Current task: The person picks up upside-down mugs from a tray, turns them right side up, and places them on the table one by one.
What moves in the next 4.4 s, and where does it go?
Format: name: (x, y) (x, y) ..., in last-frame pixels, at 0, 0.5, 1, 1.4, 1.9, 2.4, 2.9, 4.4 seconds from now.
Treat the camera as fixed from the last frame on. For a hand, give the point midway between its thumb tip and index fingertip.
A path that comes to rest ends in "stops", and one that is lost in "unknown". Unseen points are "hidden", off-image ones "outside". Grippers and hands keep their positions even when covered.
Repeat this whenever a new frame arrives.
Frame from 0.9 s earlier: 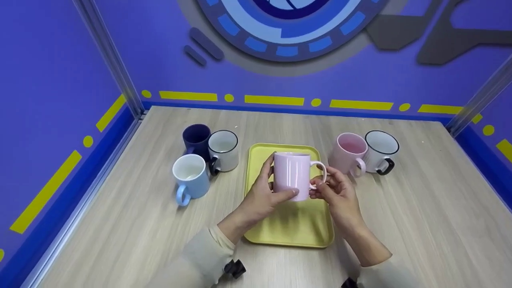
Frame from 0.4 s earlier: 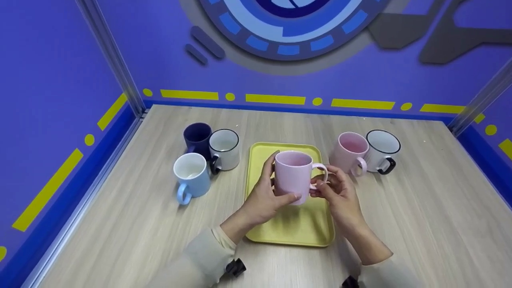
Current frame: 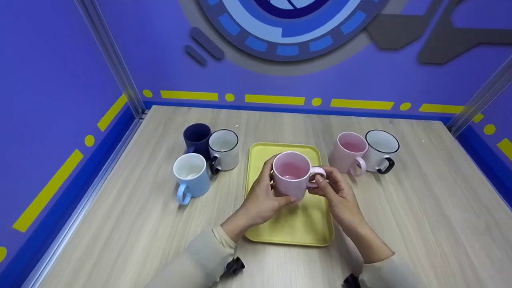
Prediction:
pink mug: (292, 175) (296, 180) (300, 181) (312, 179) (340, 177) (368, 178) (387, 179) (380, 182)
left hand: (291, 179) (294, 184) (282, 177) (257, 180) (253, 191) (253, 188) stops
right hand: (318, 178) (319, 186) (326, 186) (338, 185) (364, 185) (392, 192) (402, 195) (388, 203)

